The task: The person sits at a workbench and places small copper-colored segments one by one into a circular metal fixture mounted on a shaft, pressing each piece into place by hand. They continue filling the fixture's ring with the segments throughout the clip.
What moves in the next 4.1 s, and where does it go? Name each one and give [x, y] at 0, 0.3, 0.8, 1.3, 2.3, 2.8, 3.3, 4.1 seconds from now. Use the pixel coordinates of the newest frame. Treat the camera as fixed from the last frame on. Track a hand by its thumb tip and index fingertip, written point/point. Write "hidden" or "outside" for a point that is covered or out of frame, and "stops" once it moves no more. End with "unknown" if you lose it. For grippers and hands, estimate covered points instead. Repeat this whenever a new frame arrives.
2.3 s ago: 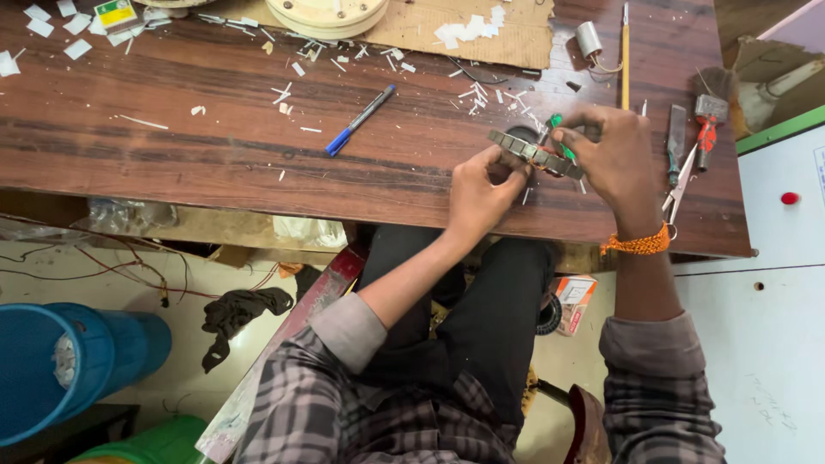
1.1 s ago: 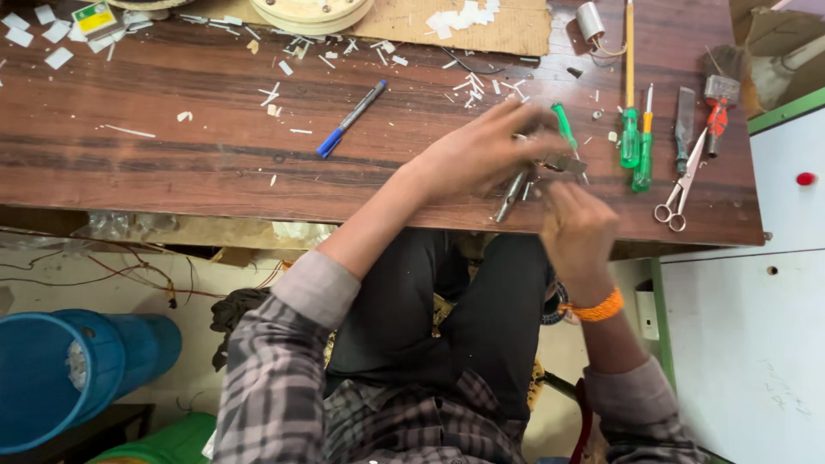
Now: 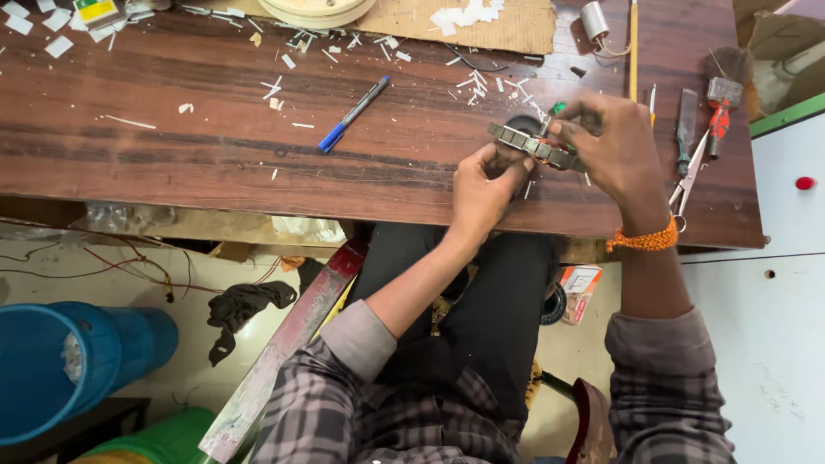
thin dark wire-guiding tool: [579, 124] [592, 127] [622, 153] [547, 202] [581, 148] [616, 127] [613, 185] hidden
left hand: [527, 163]/[524, 161] [530, 164]/[520, 164] [537, 162]/[575, 101] [534, 174]/[567, 134] [522, 180]/[518, 174] [529, 166]/[523, 157] [536, 167]/[575, 117] [541, 168]/[563, 136]
right hand: [559, 124]/[561, 120] [568, 124]/[574, 119] [588, 154]/[588, 145] [541, 193]/[545, 191] [553, 134]/[561, 127] [592, 121]/[600, 120] [581, 184]/[588, 176] [568, 195]/[557, 182]

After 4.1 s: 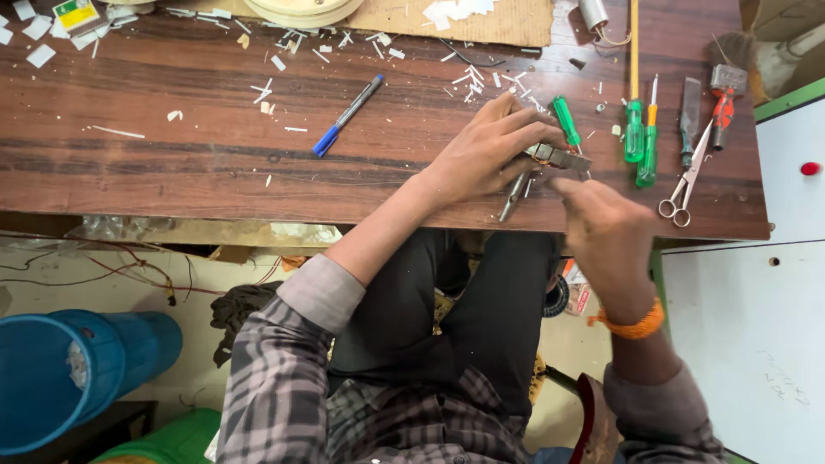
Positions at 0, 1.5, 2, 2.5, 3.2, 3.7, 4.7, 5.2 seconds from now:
thin dark wire-guiding tool: hidden [609, 113] [664, 143] [543, 210] [585, 172] [584, 120] [600, 102] [670, 134]
left hand: [541, 169]/[563, 136] [530, 161]/[518, 159] [535, 161]/[579, 105] [529, 176]/[562, 158] [522, 185]/[522, 175] [520, 171]/[522, 169] [527, 159]/[517, 156] [532, 162]/[579, 102]
right hand: [569, 196]/[558, 183] [587, 111]/[590, 103] [624, 141]/[626, 129] [537, 199]/[545, 204] [557, 166]/[562, 156] [548, 126]/[550, 119] [575, 101]/[585, 96] [637, 135]/[635, 129]

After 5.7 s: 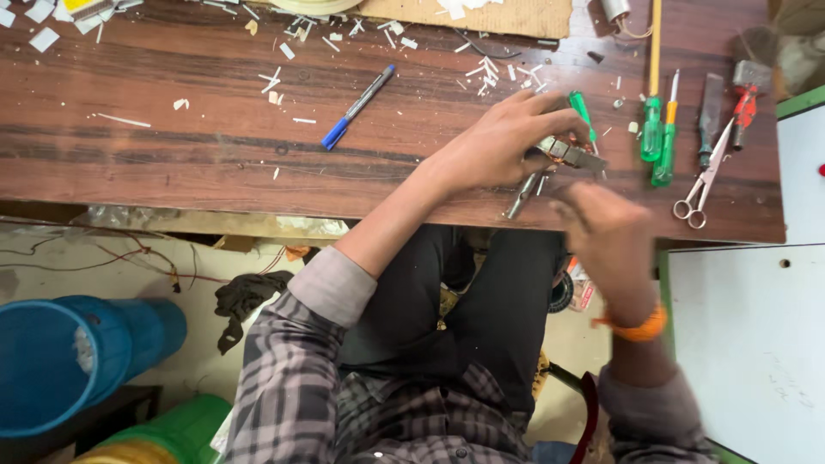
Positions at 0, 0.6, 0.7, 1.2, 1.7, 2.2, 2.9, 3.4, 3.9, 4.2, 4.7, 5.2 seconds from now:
thin dark wire-guiding tool: [621, 189] [554, 238] [579, 251] [595, 145] [628, 120] [641, 174] [573, 208] [587, 249] [602, 128] [608, 122] [630, 106] [708, 136]
left hand: [550, 167]/[585, 133] [530, 192]/[556, 176] [523, 200]/[552, 178] [543, 187]/[536, 177] [541, 172]/[537, 156] [548, 163]/[590, 120] [548, 165]/[582, 138] [525, 204]/[536, 188] [537, 176]/[537, 174] [543, 176]/[543, 176] [550, 165]/[548, 163] [566, 171]/[626, 115]
right hand: [554, 206]/[565, 199] [533, 227]/[539, 220] [549, 237]/[560, 231] [567, 135]/[574, 127] [602, 121]/[610, 112] [607, 171]/[610, 163] [555, 199]/[569, 200] [562, 236]/[568, 230] [575, 127]/[578, 121] [577, 123]/[577, 120] [600, 106]/[613, 99] [669, 130]/[668, 127]

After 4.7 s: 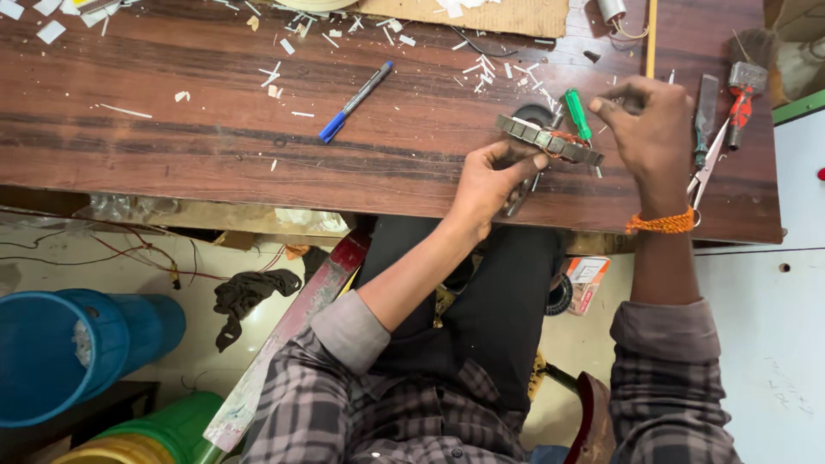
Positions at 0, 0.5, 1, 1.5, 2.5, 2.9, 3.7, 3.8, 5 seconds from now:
thin dark wire-guiding tool: [624, 103] [698, 130] [558, 205] [554, 216] [606, 233] [598, 127] [592, 80] [596, 81] [534, 174]
left hand: [544, 160]/[542, 158] [559, 165]/[616, 107] [542, 161]/[584, 132] [520, 152]/[576, 123] [532, 188]/[534, 176] [530, 168]/[524, 171] [561, 104]/[554, 88] [556, 113]/[559, 103] [525, 124]/[537, 118]
right hand: [594, 103]/[607, 96] [660, 124]/[659, 121] [541, 197]/[549, 194] [541, 198]/[545, 200] [579, 218]/[588, 211] [568, 124]/[571, 118] [560, 75]/[573, 70] [569, 78]/[581, 72] [510, 157]/[513, 151]

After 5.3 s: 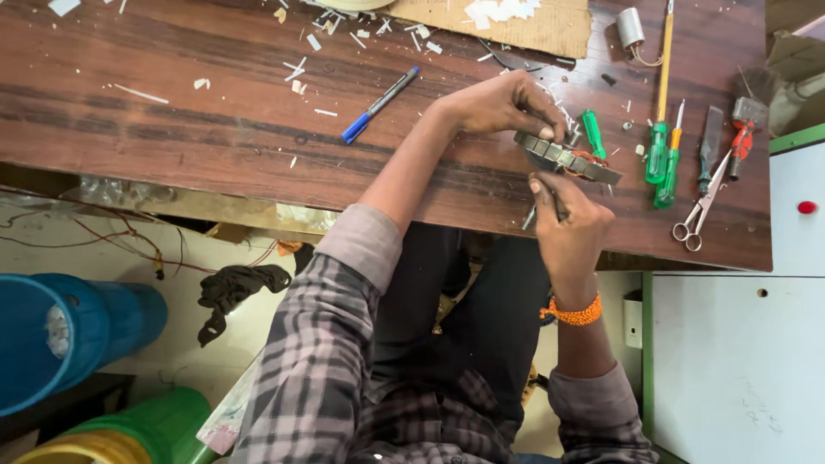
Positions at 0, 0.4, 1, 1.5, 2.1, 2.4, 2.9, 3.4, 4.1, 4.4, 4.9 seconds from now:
round metal stator on a shaft: [567, 159] [567, 158] [569, 161] [582, 168] [580, 166] [575, 160] [569, 162] [571, 168] [567, 166] [564, 165] [548, 159]
thin dark wire-guiding tool: [553, 197] [557, 204] [545, 221] [559, 239] [568, 249] [561, 247] [546, 250] [608, 262] [639, 120] [596, 107] [599, 176]
left hand: [551, 141]/[562, 137] [551, 140]/[559, 139] [551, 142]/[562, 137] [546, 200]/[594, 143] [548, 164]/[595, 147] [533, 159]/[587, 139] [551, 174]/[585, 144] [555, 179]/[577, 151] [555, 175]/[571, 148] [574, 145]/[569, 104] [549, 142]/[566, 141]
right hand: [537, 179]/[540, 171] [535, 184]/[538, 178] [537, 209]/[537, 196] [558, 232]/[556, 209] [563, 227]/[567, 215] [555, 227]/[561, 213] [541, 231]/[543, 219] [585, 252]/[585, 240] [614, 109]/[618, 110] [573, 103]/[580, 96] [565, 172]/[577, 164]

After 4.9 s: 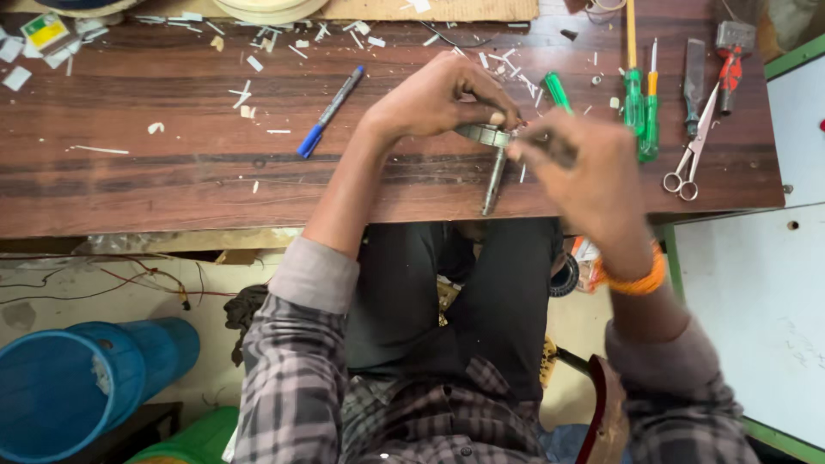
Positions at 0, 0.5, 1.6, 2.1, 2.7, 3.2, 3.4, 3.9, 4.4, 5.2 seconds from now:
round metal stator on a shaft: [500, 138] [509, 140] [517, 143] [516, 144] [519, 143] [503, 142] [501, 139] [517, 146] stops
thin dark wire-guiding tool: [550, 147] [507, 196] [586, 195] [592, 170] [557, 87] [553, 145] [547, 159] [511, 204] [611, 186] [570, 74]
left hand: [498, 120]/[514, 116] [502, 125]/[513, 118] [520, 169]/[522, 128] [511, 158]/[521, 128] [526, 135]/[508, 73] [516, 129]/[531, 115] [508, 127]/[522, 117] [514, 156]/[529, 118] [514, 159]/[526, 131] [532, 113]/[535, 84]
right hand: [516, 149]/[526, 139] [495, 183]/[497, 179] [558, 190]/[553, 181] [560, 163]/[561, 154] [523, 90]/[536, 82] [520, 146]/[523, 132] [513, 151]/[521, 138] [510, 198]/[503, 186] [580, 171]/[584, 170] [541, 73]/[556, 67]

